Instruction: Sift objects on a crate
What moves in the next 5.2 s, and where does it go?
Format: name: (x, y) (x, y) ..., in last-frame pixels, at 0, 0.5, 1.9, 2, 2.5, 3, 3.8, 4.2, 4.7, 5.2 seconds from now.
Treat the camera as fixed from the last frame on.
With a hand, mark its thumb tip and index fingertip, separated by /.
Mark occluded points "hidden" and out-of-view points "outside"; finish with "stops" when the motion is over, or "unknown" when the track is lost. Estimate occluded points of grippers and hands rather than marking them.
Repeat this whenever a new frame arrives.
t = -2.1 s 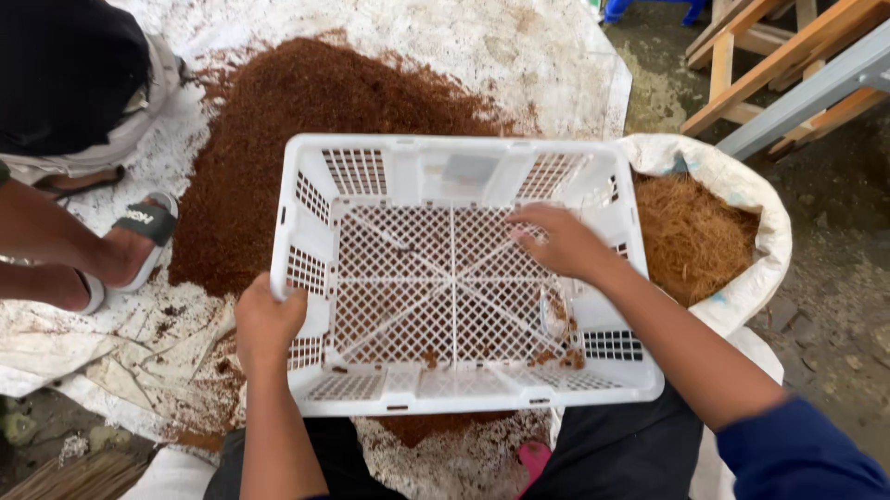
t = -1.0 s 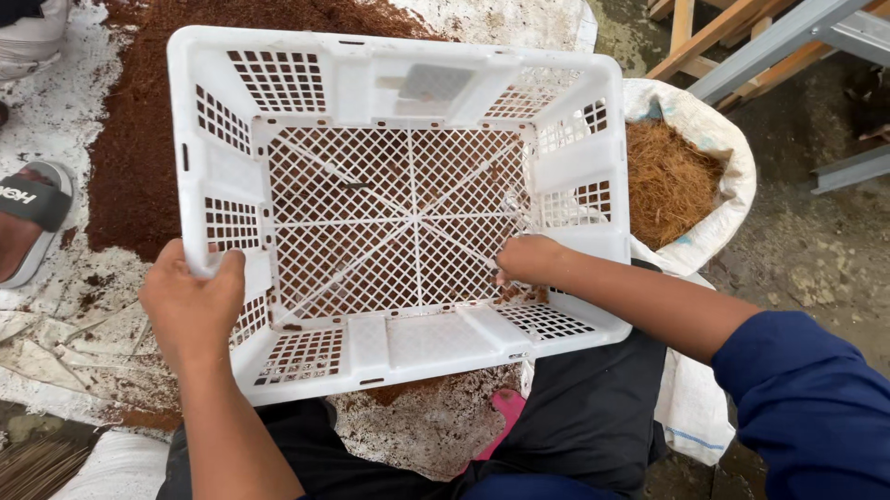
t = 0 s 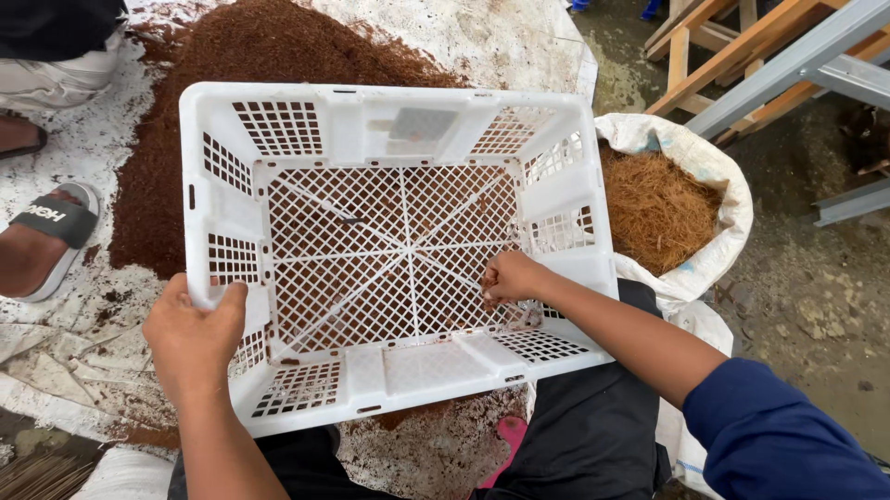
white plastic crate: (406, 249) (407, 239) (406, 235) (404, 235) (385, 240) (377, 247) (356, 253) (360, 269) (345, 287) (345, 287)
small bunch of brown fiber scraps: (491, 299) (474, 290) (448, 285) (452, 267) (609, 129) hidden hidden hidden hidden hidden
left hand: (232, 293)/(226, 298) (237, 276)/(228, 291) (247, 276)/(221, 283) (247, 277)/(221, 284) (210, 267)/(192, 279) (201, 271)/(185, 286) (208, 312)/(215, 331) (243, 306)/(208, 299) outside outside
right hand: (489, 296)/(493, 292) (488, 301)/(475, 300) (459, 286)/(451, 287) (457, 269)/(449, 272) (628, 143)/(609, 145) (613, 219)/(623, 200) (484, 219)/(487, 212) (442, 230)/(459, 195) outside outside

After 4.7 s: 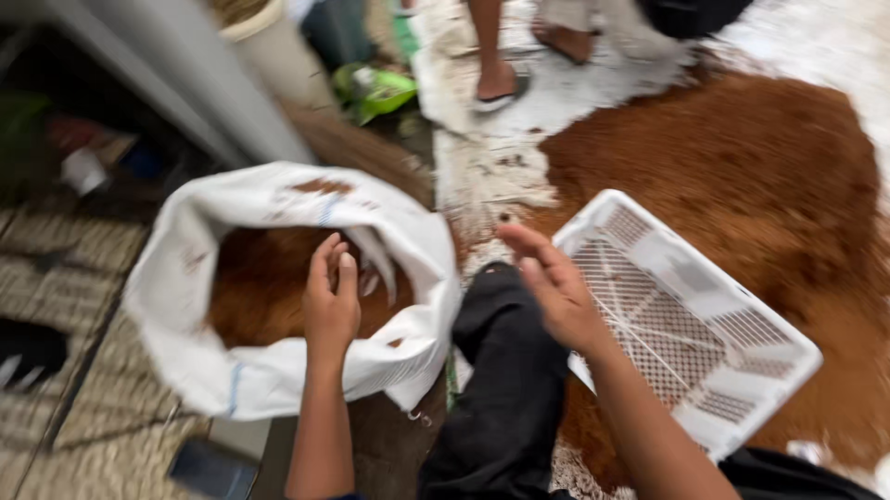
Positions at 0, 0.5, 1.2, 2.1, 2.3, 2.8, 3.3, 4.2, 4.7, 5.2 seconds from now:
large clump of coconut fiber: hidden hidden hidden (293, 290) (298, 297) (296, 304) (272, 279) (760, 280) (784, 268) (766, 267)
left hand: (346, 257)/(337, 236) (342, 320)/(273, 305) (333, 267)/(319, 247) (295, 282)/(263, 306) (304, 289)/(292, 289) (315, 297)/(291, 286) (302, 251)/(245, 255) (820, 300)/(778, 256) (850, 277)/(788, 252) (832, 291)/(753, 241)
right hand: (525, 262)/(505, 229) (353, 298)/(360, 283) (315, 231)/(335, 237) (293, 309)/(301, 277) (297, 338)/(304, 282) (321, 354)/(305, 286) (308, 329)/(277, 253) (733, 307)/(756, 280) (738, 318)/(770, 268) (749, 291)/(759, 254)

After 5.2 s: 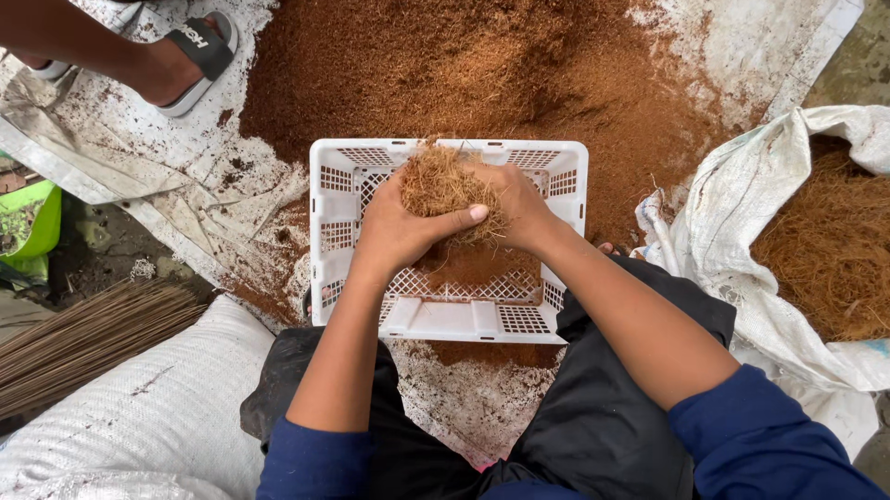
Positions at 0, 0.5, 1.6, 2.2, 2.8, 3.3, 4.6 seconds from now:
large clump of coconut fiber: (448, 194) (438, 191) (435, 189) (430, 194) (437, 222) (464, 277) (471, 276)
left hand: (499, 208)/(420, 167) (476, 197)/(403, 157) (444, 208)/(388, 154) (390, 200)/(367, 163) (360, 216)/(362, 205) (345, 215)/(349, 238) (334, 216)/(300, 211)
right hand: (462, 217)/(435, 179) (446, 233)/(436, 173) (449, 213)/(433, 189) (469, 210)/(445, 181) (491, 229)/(449, 212) (453, 259)/(439, 236) (463, 258)/(463, 249)

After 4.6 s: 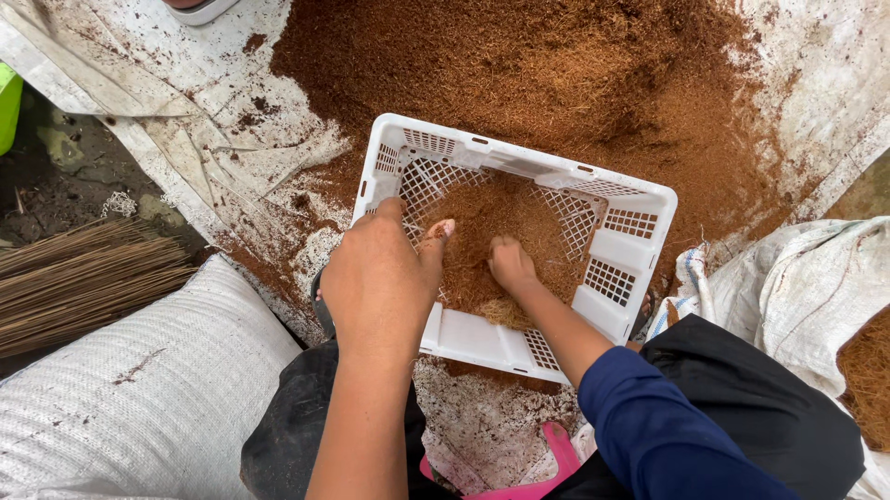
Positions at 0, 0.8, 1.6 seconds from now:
left hand: (446, 237)/(396, 216) (428, 239)/(388, 218) (430, 247)/(388, 227)
right hand: (493, 264)/(495, 254) (457, 211)/(468, 212) (494, 227)/(505, 241)

